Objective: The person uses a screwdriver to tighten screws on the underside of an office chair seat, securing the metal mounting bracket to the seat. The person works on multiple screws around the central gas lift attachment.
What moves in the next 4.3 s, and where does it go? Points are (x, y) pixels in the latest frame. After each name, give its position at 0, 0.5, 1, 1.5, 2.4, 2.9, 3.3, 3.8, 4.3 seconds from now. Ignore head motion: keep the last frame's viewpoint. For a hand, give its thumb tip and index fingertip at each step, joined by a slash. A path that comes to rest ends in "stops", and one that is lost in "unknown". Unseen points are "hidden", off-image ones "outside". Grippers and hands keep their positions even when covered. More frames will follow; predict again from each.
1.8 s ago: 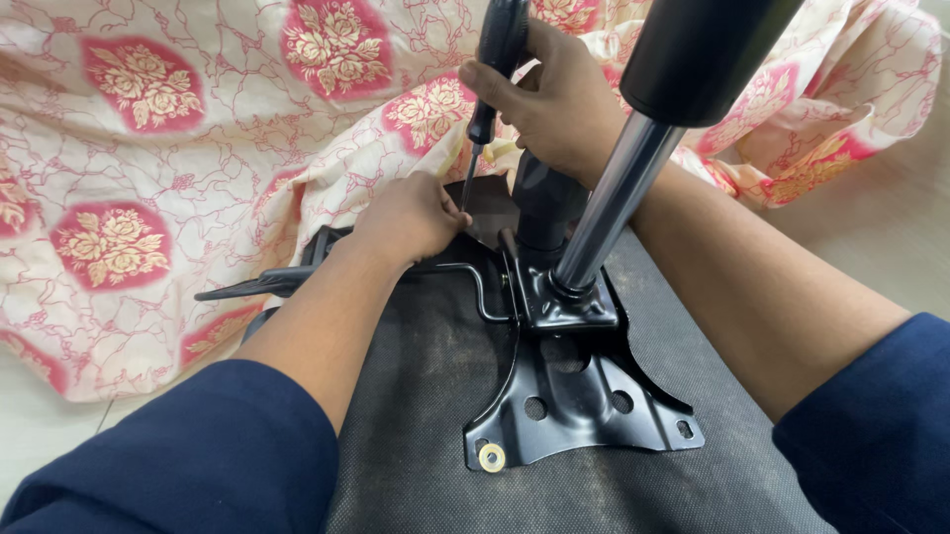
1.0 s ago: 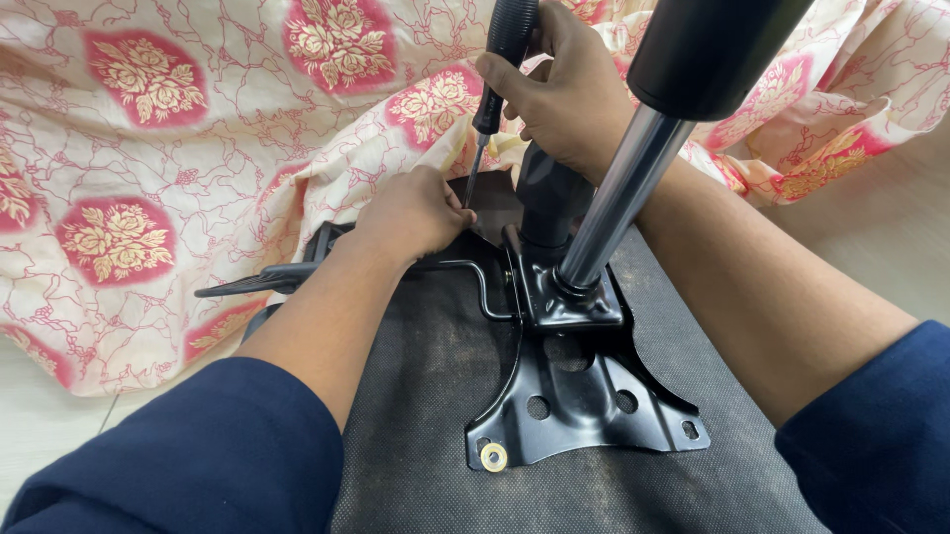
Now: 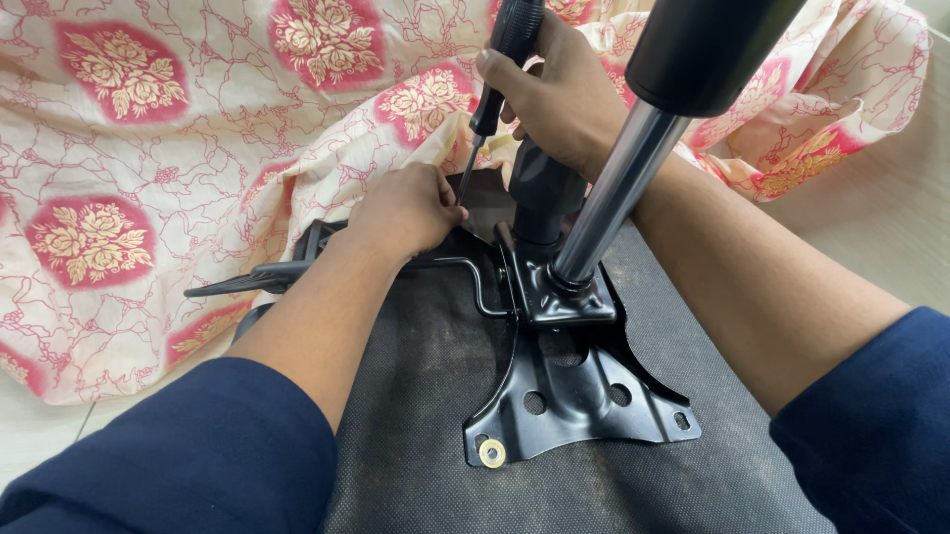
right hand: (474, 55)/(494, 52) (481, 56)/(503, 47) (483, 57)/(498, 61) (476, 53)/(499, 68) (489, 48)/(500, 49) (489, 55)/(506, 39) (470, 94)/(486, 71) (468, 91)/(484, 61) (473, 73)/(491, 52)

